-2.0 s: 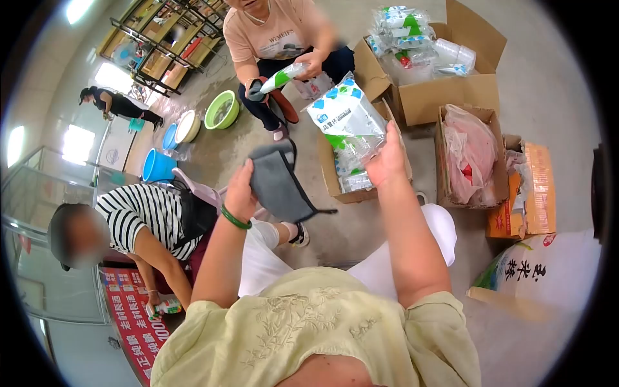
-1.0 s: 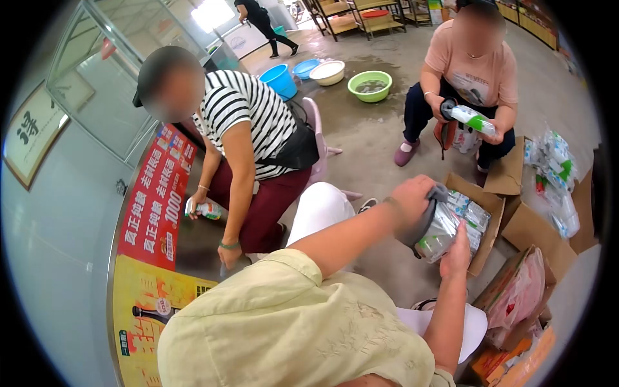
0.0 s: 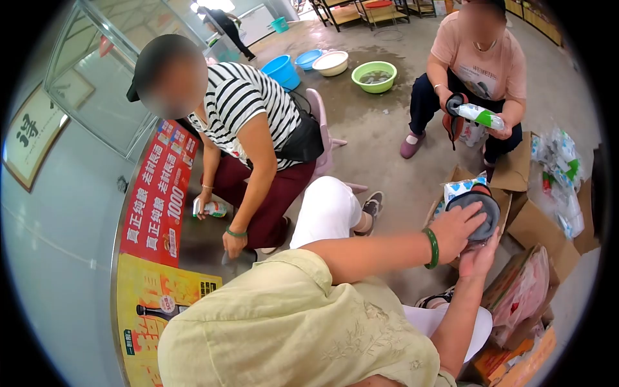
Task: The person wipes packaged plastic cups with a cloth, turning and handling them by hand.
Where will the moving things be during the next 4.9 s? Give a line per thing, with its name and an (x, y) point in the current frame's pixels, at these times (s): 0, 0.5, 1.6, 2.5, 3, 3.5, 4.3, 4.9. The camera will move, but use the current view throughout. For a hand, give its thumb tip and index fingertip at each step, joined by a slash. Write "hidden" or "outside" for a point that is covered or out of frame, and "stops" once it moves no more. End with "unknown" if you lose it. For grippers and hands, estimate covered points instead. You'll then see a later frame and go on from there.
gray cleaning cloth: (478, 212) (451, 237) (448, 250) (423, 231) (400, 240) (477, 227) (432, 225) (436, 220)
pack of clear plastic cups: (464, 201) (483, 204) (507, 206) (497, 208) (490, 210) (468, 205) (465, 212) (460, 211)
left hand: (461, 241)/(482, 216) (425, 243)/(446, 239) (440, 242)/(462, 232) (413, 235)/(432, 231) (415, 218)/(419, 211) (447, 250)/(475, 241) (434, 212)/(445, 201) (422, 225)/(444, 211)
right hand: (496, 225)/(483, 211) (506, 233)/(497, 213) (517, 238)/(512, 219) (514, 233)/(506, 213) (510, 231)/(501, 212) (489, 227)/(474, 212) (483, 222)/(479, 212) (482, 222)/(473, 211)

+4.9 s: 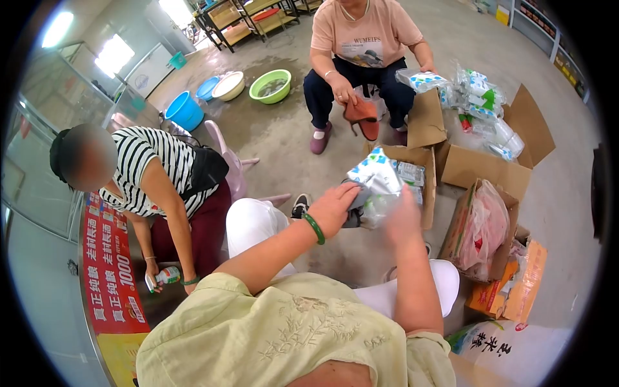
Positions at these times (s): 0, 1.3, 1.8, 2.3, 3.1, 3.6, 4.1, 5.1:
gray cleaning cloth: (354, 202) (323, 242) (312, 249) (307, 253) (320, 258) (328, 259) (355, 226) (319, 249)
pack of clear plastic cups: (377, 185) (383, 194) (383, 209) (377, 216) (368, 229) (364, 227) (369, 240) (382, 216)
left hand: (342, 212)/(359, 191) (324, 229)/(328, 218) (311, 235)/(320, 223) (303, 239)/(314, 227) (319, 248)/(330, 235) (327, 253)/(336, 241) (351, 225)/(362, 207) (321, 233)/(328, 220)
right hand: (403, 185)/(390, 179) (411, 185)/(401, 182) (403, 192)/(397, 192) unknown

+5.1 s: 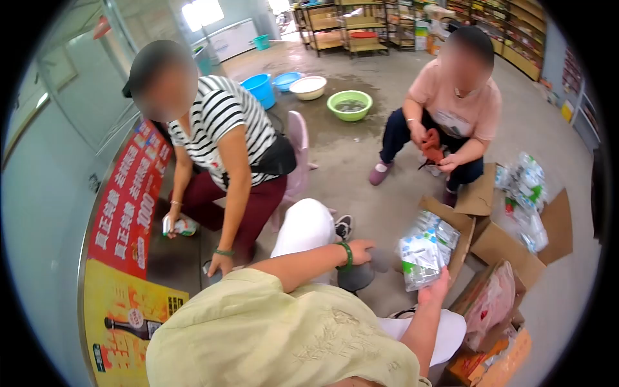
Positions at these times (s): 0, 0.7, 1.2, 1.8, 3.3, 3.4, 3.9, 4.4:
gray cleaning cloth: (360, 270) (321, 20) (268, 22) (310, 20) (299, 59) (326, 77) (275, 54) (280, 59)
pack of clear plastic cups: (422, 261) (418, 271) (417, 276) (418, 278) (414, 276) (413, 275) (416, 283) (412, 280)
left hand: (369, 257)/(376, 248) outside outside outside (299, 18)/(282, 9) (331, 36)/(311, 15) (269, 15)/(253, 2) (283, 29)/(287, 19)
right hand: (446, 266)/(437, 259) (439, 272)/(430, 262) (438, 274)/(428, 266) (438, 274)/(428, 266) (434, 269)/(428, 263) (434, 270)/(428, 266) (436, 275)/(430, 270) (430, 272)/(425, 269)

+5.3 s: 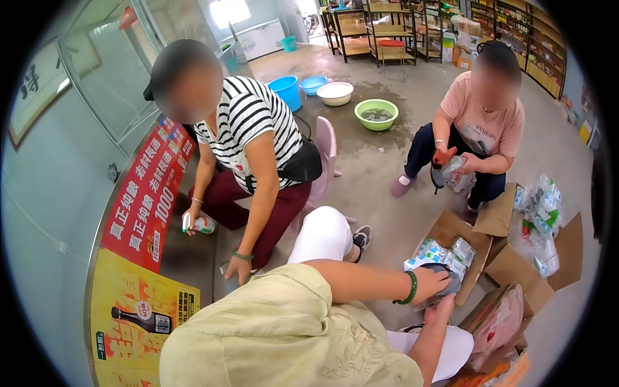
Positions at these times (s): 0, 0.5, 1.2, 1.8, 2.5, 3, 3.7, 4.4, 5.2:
gray cleaning cloth: (443, 281) (409, 253) (399, 308) (373, 291) (392, 300) (380, 285) (375, 277) (382, 240) (380, 289)
pack of clear plastic cups: (427, 270) (446, 267) (462, 270) (443, 276) (435, 272) (429, 266) (429, 275) (430, 274) (436, 278)
left hand: (427, 293)/(448, 281) (416, 238)/(418, 231) (410, 300)/(417, 296) (398, 285)/(398, 277) (421, 290)/(423, 281) (408, 279)/(410, 270) (397, 271)/(404, 253) (397, 208)/(398, 209) (405, 272)/(405, 270)
right hand: (453, 287)/(444, 279) (469, 280)/(460, 268) (474, 292)/(470, 279) (463, 291)/(457, 275) (459, 289)/(450, 273) (447, 290)/(445, 274) (426, 290)/(432, 279) (428, 286)/(433, 277) (433, 290)/(437, 281)

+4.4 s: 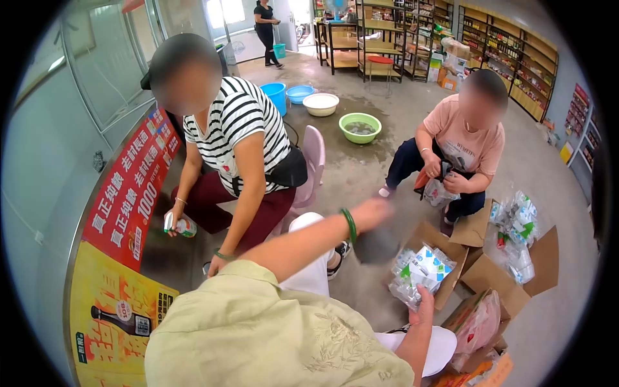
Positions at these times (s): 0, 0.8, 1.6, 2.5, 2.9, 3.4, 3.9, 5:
gray cleaning cloth: (378, 242) (374, 290) (376, 288) (375, 289) (380, 282) (394, 265) (430, 270) (407, 294)
pack of clear plastic cups: (420, 276) (425, 279) (426, 279) (422, 277) (426, 279) (422, 273) (445, 271) (448, 279)
left hand: (393, 212)/(393, 213) (398, 273)/(396, 272) (398, 272)/(395, 271) (398, 269)/(395, 270) (398, 267)/(395, 267) (410, 243)/(407, 243) (411, 288)/(429, 275) (403, 297)/(419, 293)
right hand: (419, 287)/(422, 278) (423, 291)/(426, 282) (422, 290)/(425, 283) (420, 289)/(423, 284) (421, 286)/(423, 283) (417, 283)/(418, 281) (435, 283)/(431, 275) (445, 284)/(445, 275)

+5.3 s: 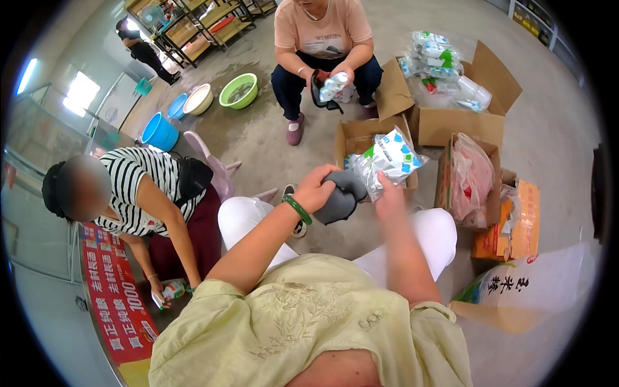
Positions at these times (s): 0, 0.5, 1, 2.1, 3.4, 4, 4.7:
gray cleaning cloth: (339, 196) (341, 191) (280, 153) (274, 168) stops
pack of clear plastic cups: (387, 163) (374, 167) (369, 171) (354, 222) stops
left hand: (334, 188)/(342, 176) (334, 192)/(345, 179) (256, 144)/(259, 141) (259, 150)/(265, 150) stops
right hand: (379, 172)/(384, 162) (377, 174)/(373, 164) (367, 184)/(370, 175) (364, 234)/(367, 223) stops

